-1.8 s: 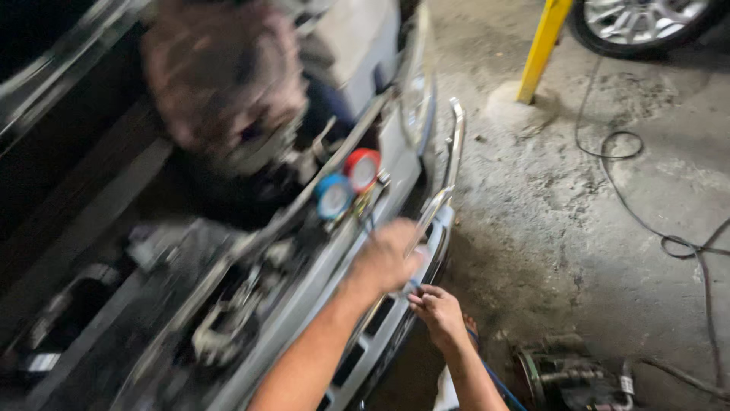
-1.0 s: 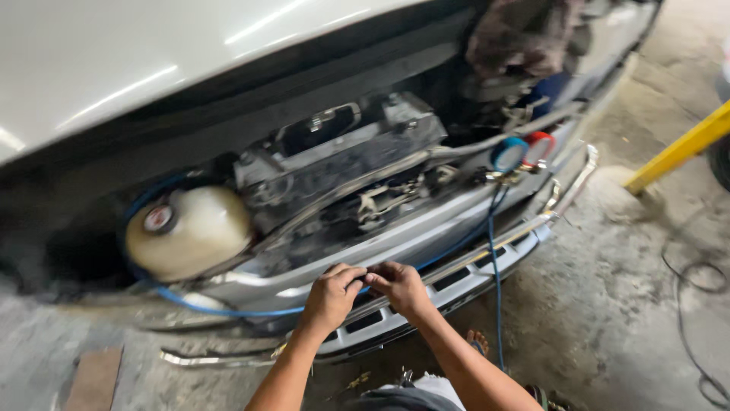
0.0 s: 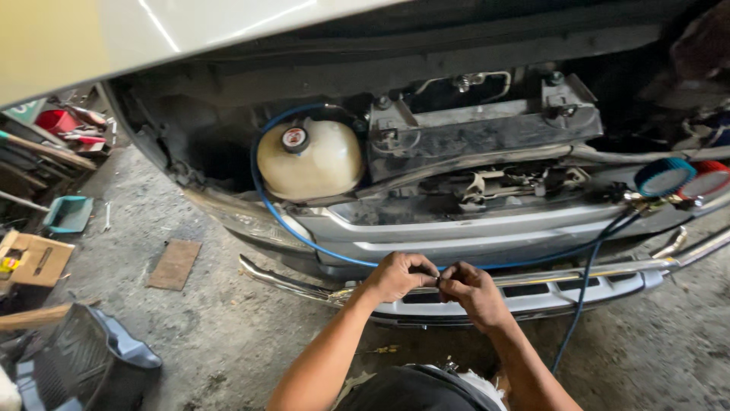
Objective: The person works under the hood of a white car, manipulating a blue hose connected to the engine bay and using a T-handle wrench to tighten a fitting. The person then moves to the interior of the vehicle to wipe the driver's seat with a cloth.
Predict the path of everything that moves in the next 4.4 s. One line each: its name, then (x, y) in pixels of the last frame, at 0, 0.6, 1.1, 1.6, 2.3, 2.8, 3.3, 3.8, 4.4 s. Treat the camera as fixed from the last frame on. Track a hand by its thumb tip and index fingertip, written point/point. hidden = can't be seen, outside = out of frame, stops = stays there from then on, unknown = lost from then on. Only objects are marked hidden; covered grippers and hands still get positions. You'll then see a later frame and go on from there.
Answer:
small black fitting: (439, 279) (426, 271) (391, 261) (354, 218) (358, 212) stops
left hand: (435, 283)/(436, 275) (421, 275)/(422, 268) (395, 267)/(397, 259) (350, 223)/(344, 210) (329, 225)/(321, 217) (346, 212)/(344, 203) (352, 223)/(349, 204) (353, 223)/(346, 202) (369, 220)/(346, 203)
right hand: (444, 281)/(444, 281) (431, 275)/(430, 272) (404, 262)/(404, 260) (365, 217)/(363, 211) (362, 205)/(366, 204) (356, 199)/(358, 198) (355, 197)/(355, 199) (358, 197)/(358, 203) (362, 180)/(351, 182)

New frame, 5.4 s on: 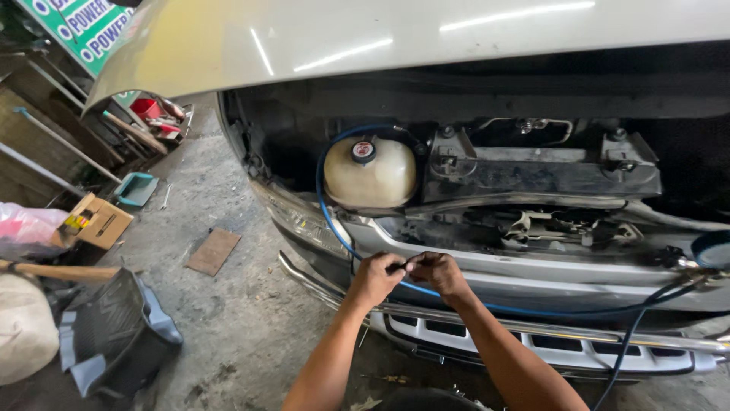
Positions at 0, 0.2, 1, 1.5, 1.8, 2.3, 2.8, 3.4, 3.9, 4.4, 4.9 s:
small black fitting: (400, 267) (401, 263) (451, 260) (451, 261) (453, 260) (467, 350) hidden hidden hidden (438, 359) (380, 275)
yellow-handled screwdriver: (391, 378) (391, 378) (391, 378) (391, 378) (391, 378) (391, 378) (391, 378) (385, 374) (390, 397) (485, 409) (423, 300)
left hand: (403, 270)/(402, 259) (406, 266)/(405, 256) (452, 266)/(452, 261) (452, 262)/(449, 260) (460, 266)/(454, 262) (470, 366)/(479, 361) (419, 337)/(423, 334) (393, 389)/(399, 381) (375, 380)/(375, 378) (438, 361)/(444, 358) (382, 268)/(387, 267)
right hand: (411, 266)/(409, 266) (408, 262)/(410, 261) (460, 261)/(461, 263) (453, 259)/(456, 261) (461, 264)/(464, 263) (459, 406)/(460, 401) outside (384, 385)/(391, 371) (387, 409)/(392, 406) outside (430, 323)/(440, 311)

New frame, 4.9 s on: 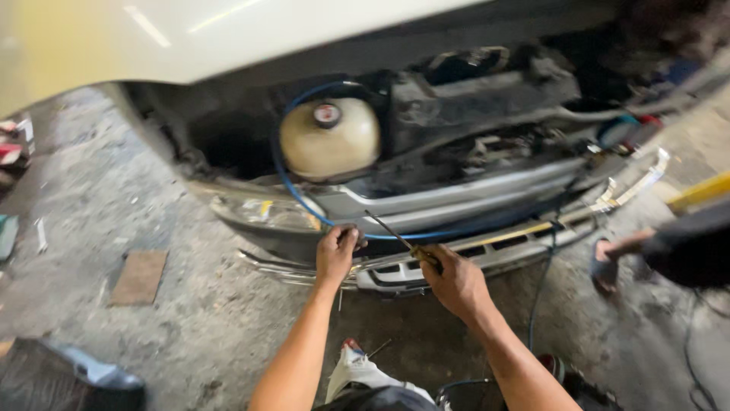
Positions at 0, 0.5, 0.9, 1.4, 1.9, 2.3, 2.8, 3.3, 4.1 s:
small black fitting: (354, 237) (330, 204) (324, 206) (323, 208) (321, 209) (316, 208) (303, 204) (310, 201) (292, 233)
yellow-handled screwdriver: (409, 245) (373, 215) (373, 215) (369, 219) (363, 228) (367, 204) (419, 192) hidden hidden
left hand: (355, 231)/(357, 228) (343, 196)/(337, 202) (337, 199)/(332, 206) (335, 202)/(330, 206) (332, 204)/(324, 205) (329, 203)/(319, 207) (313, 197)/(312, 208) (320, 196)/(312, 205) (296, 225)/(302, 230)
right hand: (422, 263)/(425, 249) (388, 231)/(382, 216) (387, 227)/(379, 213) (383, 234)/(376, 219) (372, 237)/(368, 240) (379, 215)/(376, 201) (422, 201)/(404, 197) (416, 4)/outside (345, 211)/(341, 196)

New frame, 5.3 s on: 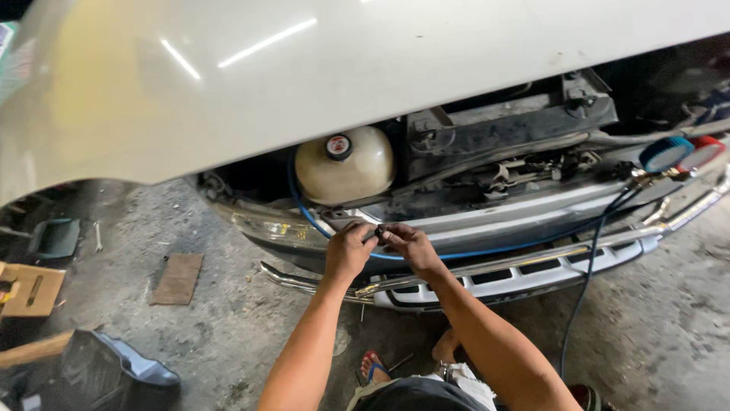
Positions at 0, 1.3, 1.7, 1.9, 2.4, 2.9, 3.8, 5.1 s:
small black fitting: (379, 234) (396, 229) (408, 250) (415, 225) (390, 214) (370, 218) (370, 210) (368, 211)
left hand: (378, 236)/(374, 226) (374, 229)/(366, 207) (374, 226)/(366, 216) (368, 225)/(363, 211) (361, 240)/(355, 213) (339, 229)/(318, 211) (349, 208)/(342, 207) (351, 209)/(340, 210)
right hand: (388, 233)/(381, 231) (402, 224)/(393, 221) (411, 241)/(407, 244) (415, 220)/(411, 222) (381, 213)/(385, 212) (372, 226)/(373, 224) (384, 200)/(390, 207) (384, 196)/(391, 196)

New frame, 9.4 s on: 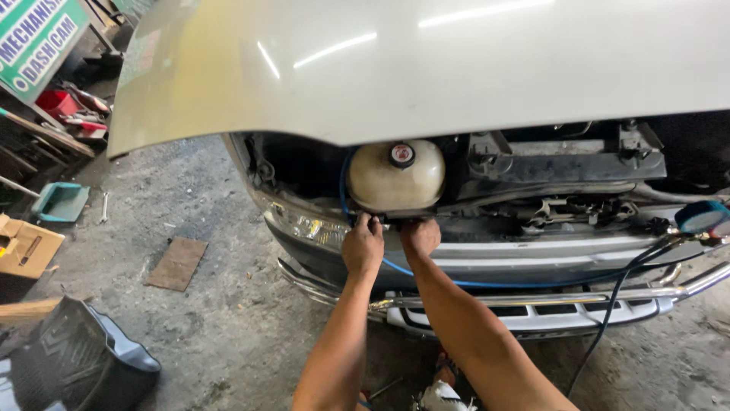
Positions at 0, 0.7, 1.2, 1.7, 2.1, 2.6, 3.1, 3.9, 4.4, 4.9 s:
left hand: (376, 218)/(371, 217) (375, 220)/(368, 221) (370, 222)/(363, 221) (373, 221)/(367, 216) (377, 221)/(368, 218) (377, 225)/(373, 223) (381, 228)/(376, 228) stops
right hand: (407, 211)/(415, 215) (404, 214)/(412, 220) (397, 218)/(405, 223) (403, 210)/(413, 214) (409, 214)/(421, 216) (404, 219)/(415, 217) (408, 218)/(419, 215) (410, 217)/(418, 218) (411, 221)/(413, 222) (430, 225)/(428, 228)

